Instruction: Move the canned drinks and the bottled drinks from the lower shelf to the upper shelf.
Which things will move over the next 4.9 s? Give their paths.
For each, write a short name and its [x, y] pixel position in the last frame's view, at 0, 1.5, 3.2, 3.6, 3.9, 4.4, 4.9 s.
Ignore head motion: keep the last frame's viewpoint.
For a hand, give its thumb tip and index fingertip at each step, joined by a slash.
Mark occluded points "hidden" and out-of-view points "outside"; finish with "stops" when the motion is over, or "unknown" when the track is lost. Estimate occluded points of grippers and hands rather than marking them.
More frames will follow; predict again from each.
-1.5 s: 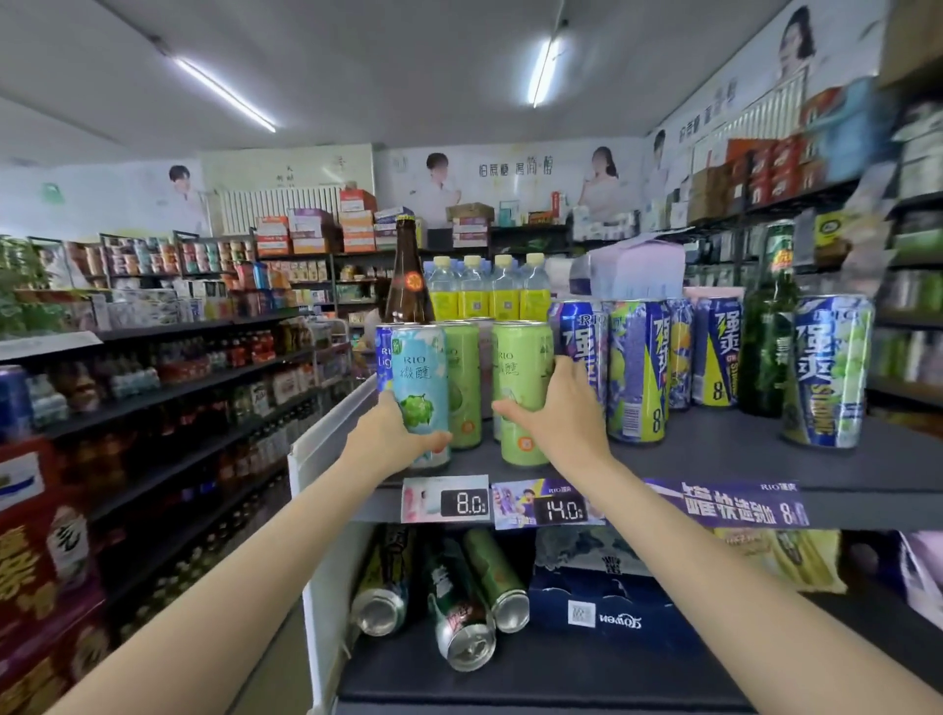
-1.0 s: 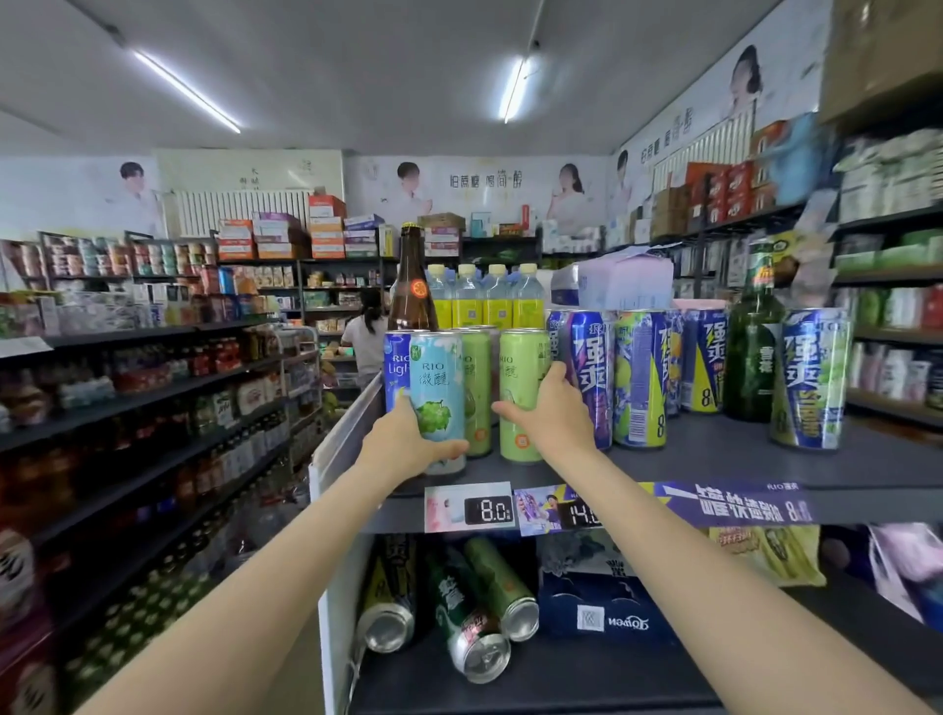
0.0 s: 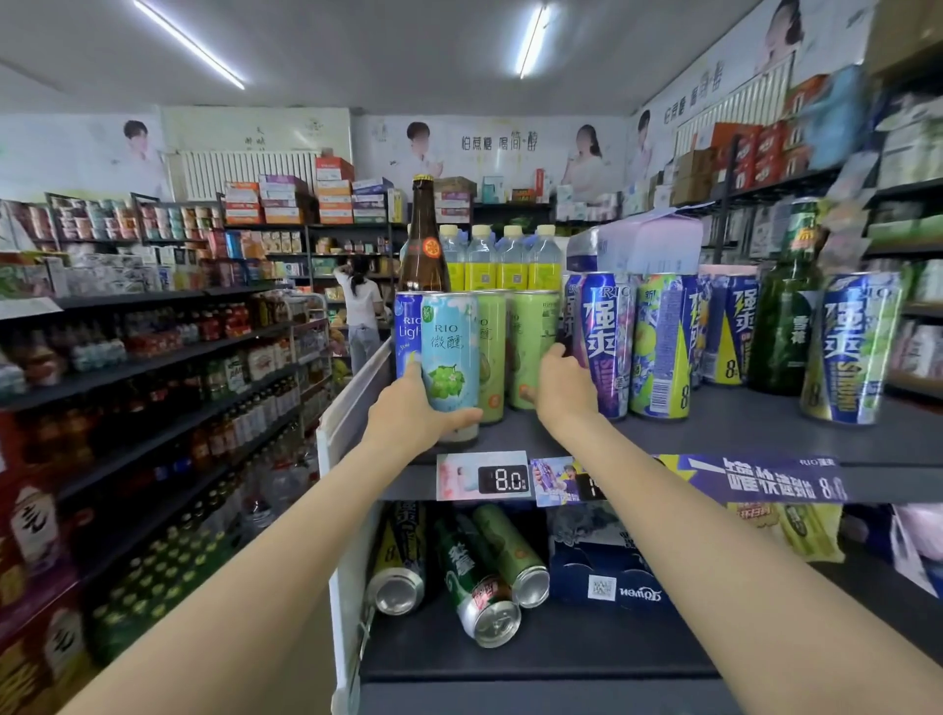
light blue RIO can: [451, 366] [552, 356] [552, 356] hidden hidden hidden hidden
brown beer bottle with yellow label: [423, 262] [423, 262] hidden outside outside outside outside
left hand: [480, 407]/[424, 356] [415, 276]/[415, 268] unknown
right hand: [529, 387]/[560, 356] [441, 248]/[469, 221] unknown

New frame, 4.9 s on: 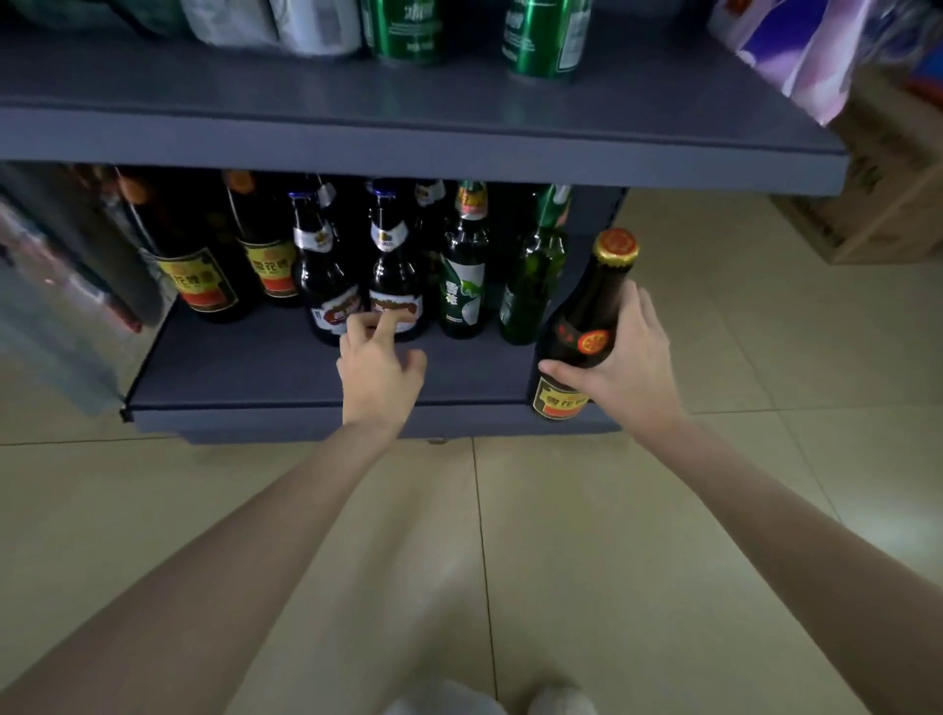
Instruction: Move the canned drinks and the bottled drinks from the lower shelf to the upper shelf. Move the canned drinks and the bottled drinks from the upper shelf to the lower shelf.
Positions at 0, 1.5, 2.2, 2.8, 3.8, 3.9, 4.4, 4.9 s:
brown beer bottle with yellow label: [581, 336] [240, 259] [235, 253] [235, 253] hidden hidden hidden hidden
left hand: [408, 350]/[406, 314] [286, 336]/[233, 315] [266, 351]/[240, 328] [366, 38]/outside unknown
right hand: [540, 365]/[589, 293] [358, 370]/[367, 335] [369, 397]/[371, 347] [572, 11]/outside unknown

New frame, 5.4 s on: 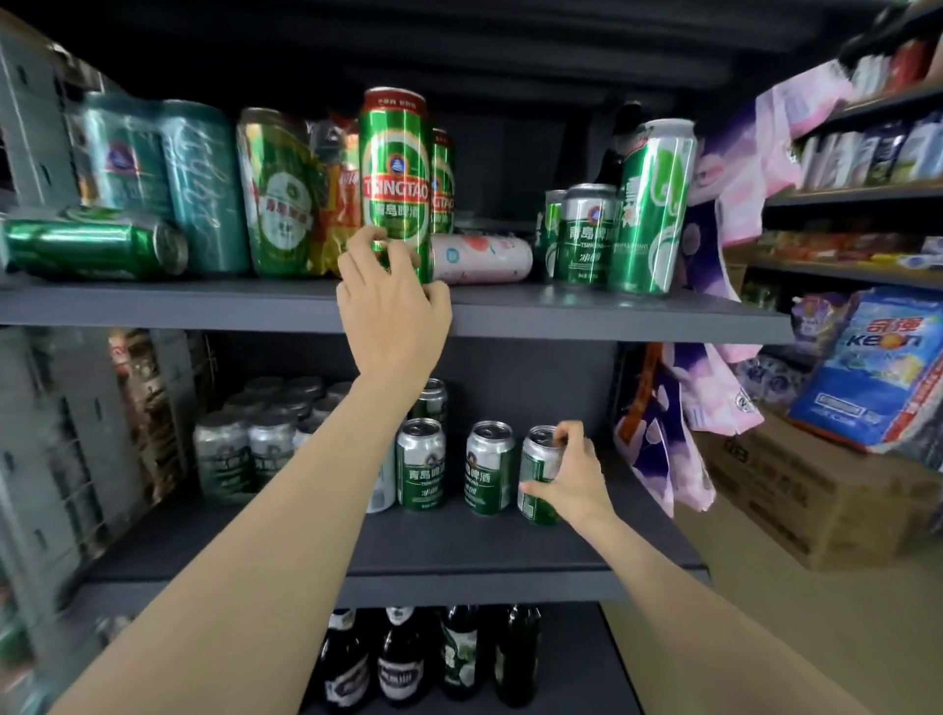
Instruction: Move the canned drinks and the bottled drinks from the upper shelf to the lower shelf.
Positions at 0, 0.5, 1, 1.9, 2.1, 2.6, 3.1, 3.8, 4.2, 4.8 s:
short green and silver Tsingtao can: [588, 234] [588, 234] [573, 240] [597, 496] [600, 491] stops
pink RIO can: [480, 258] [480, 258] [480, 258] [480, 258] [480, 258] [480, 258] [479, 260] [544, 202] [496, 197] [586, 227]
left hand: [415, 283]/[400, 262] [419, 288]/[406, 288] [422, 289]/[409, 297] [421, 310]/[413, 298] [422, 311]/[413, 299] [366, 271]/[344, 287] [367, 278]/[346, 284] [380, 277]/[346, 250] [378, 242]/[397, 241] [492, 233]/[480, 192]
right hand: [520, 488]/[551, 439] [581, 301]/[590, 273] [555, 234]/[573, 169] [569, 490]/[600, 450] [573, 489]/[602, 449] [541, 277]/[545, 253] [517, 280]/[486, 232] [538, 134]/[564, 119] [538, 145]/[543, 154] [607, 194]/[624, 157]

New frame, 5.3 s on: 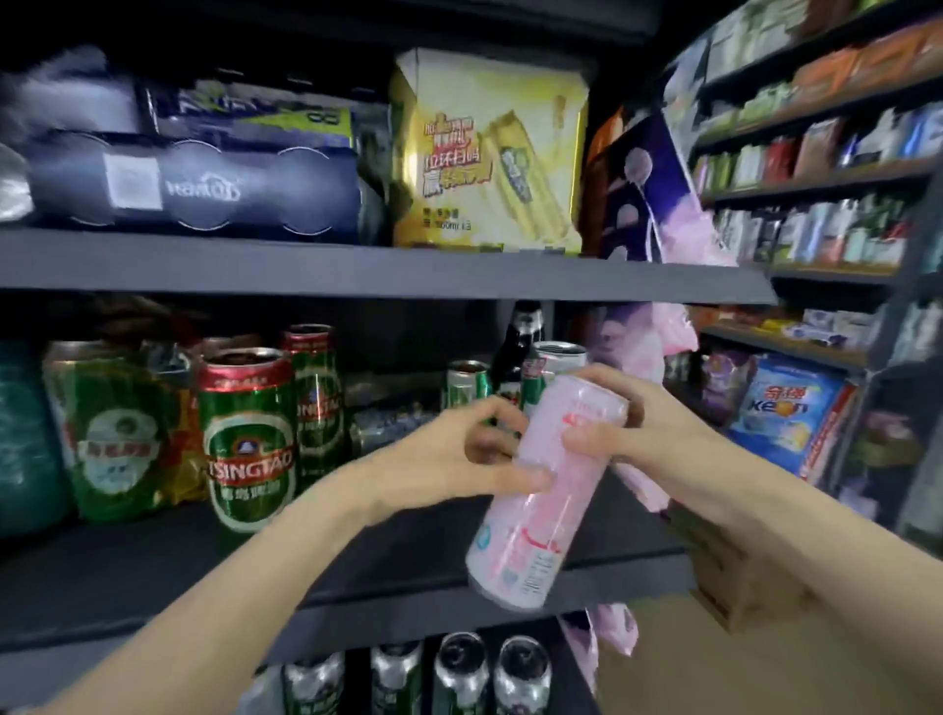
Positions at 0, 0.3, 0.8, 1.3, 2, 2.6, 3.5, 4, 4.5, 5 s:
pink RIO can: [547, 491] [568, 441] [621, 43] outside outside outside outside outside outside outside
left hand: [542, 483]/[533, 440] [569, 476]/[595, 407] [630, 69]/[659, 61] outside outside outside outside outside outside outside
right hand: [560, 454]/[542, 395] [577, 389]/[550, 331] outside outside outside outside outside outside outside outside

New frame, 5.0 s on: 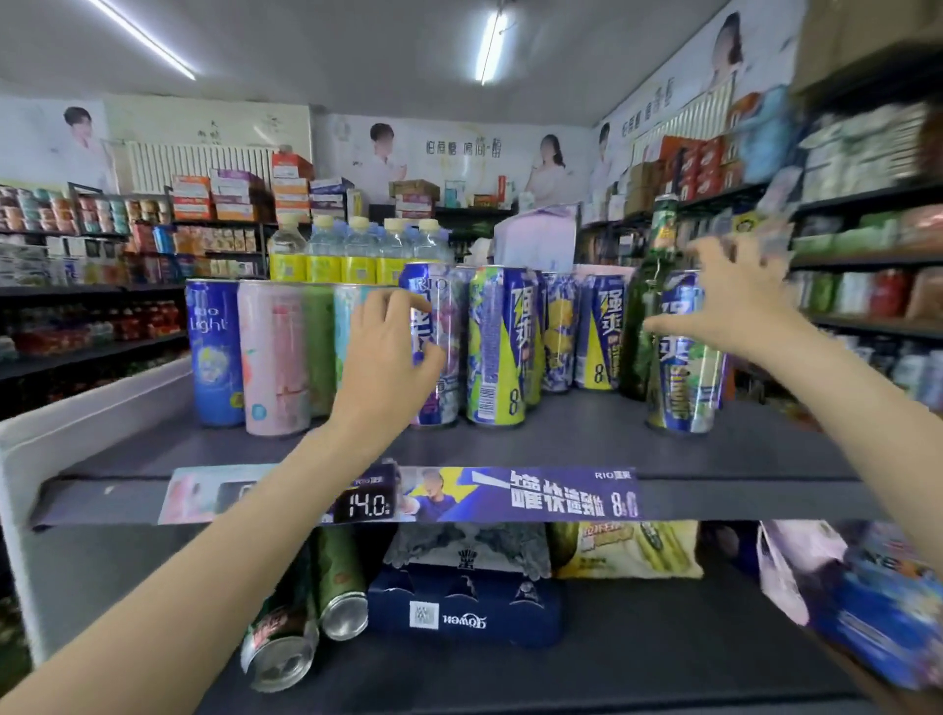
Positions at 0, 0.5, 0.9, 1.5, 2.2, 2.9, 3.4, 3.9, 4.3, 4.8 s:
blue Strong can with green grapes: [687, 354] [607, 345] [591, 351] [591, 351] [591, 351] [591, 351] hidden hidden hidden hidden
green Snow beer bottle: [651, 302] [651, 302] [651, 302] [648, 304] [758, 132] outside outside outside outside outside
left hand: [424, 339]/[421, 310] [531, 361]/[509, 323] [609, 377]/[587, 336] [625, 384]/[593, 313] [609, 349]/[593, 302] outside outside outside outside outside
right hand: [642, 328]/[682, 255] [614, 349]/[623, 272] [696, 271]/[715, 230] [641, 266]/[644, 257] [779, 61]/[789, 59] outside outside outside outside outside

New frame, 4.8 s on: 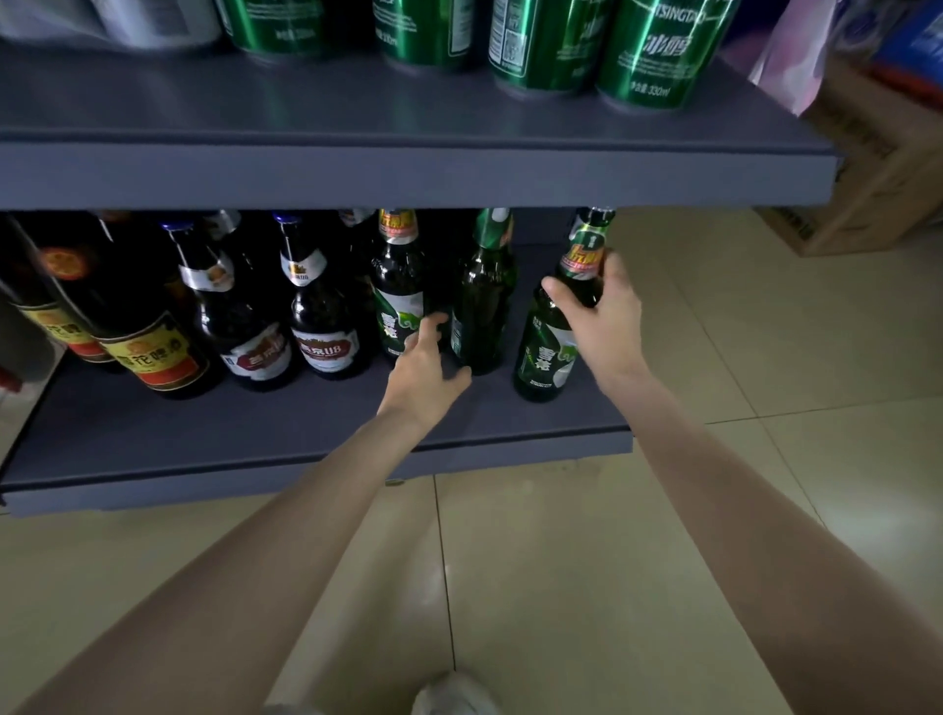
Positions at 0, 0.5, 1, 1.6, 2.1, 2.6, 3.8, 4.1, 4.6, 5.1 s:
short green and silver Tsingtao can: [660, 44] [660, 44] [660, 44] [660, 44] outside outside stops
green Snow beer bottle: [560, 317] [573, 305] [557, 239] [540, 268] [540, 268] [540, 268] hidden hidden hidden hidden
left hand: [469, 366]/[445, 314] [472, 404]/[449, 329] [463, 397]/[446, 324] [381, 359]/[418, 310] [268, 197]/[275, 140] unknown
right hand: [546, 278]/[576, 273] [520, 390]/[562, 355] [517, 315]/[551, 292] [540, 326]/[579, 253] [607, 21]/outside unknown

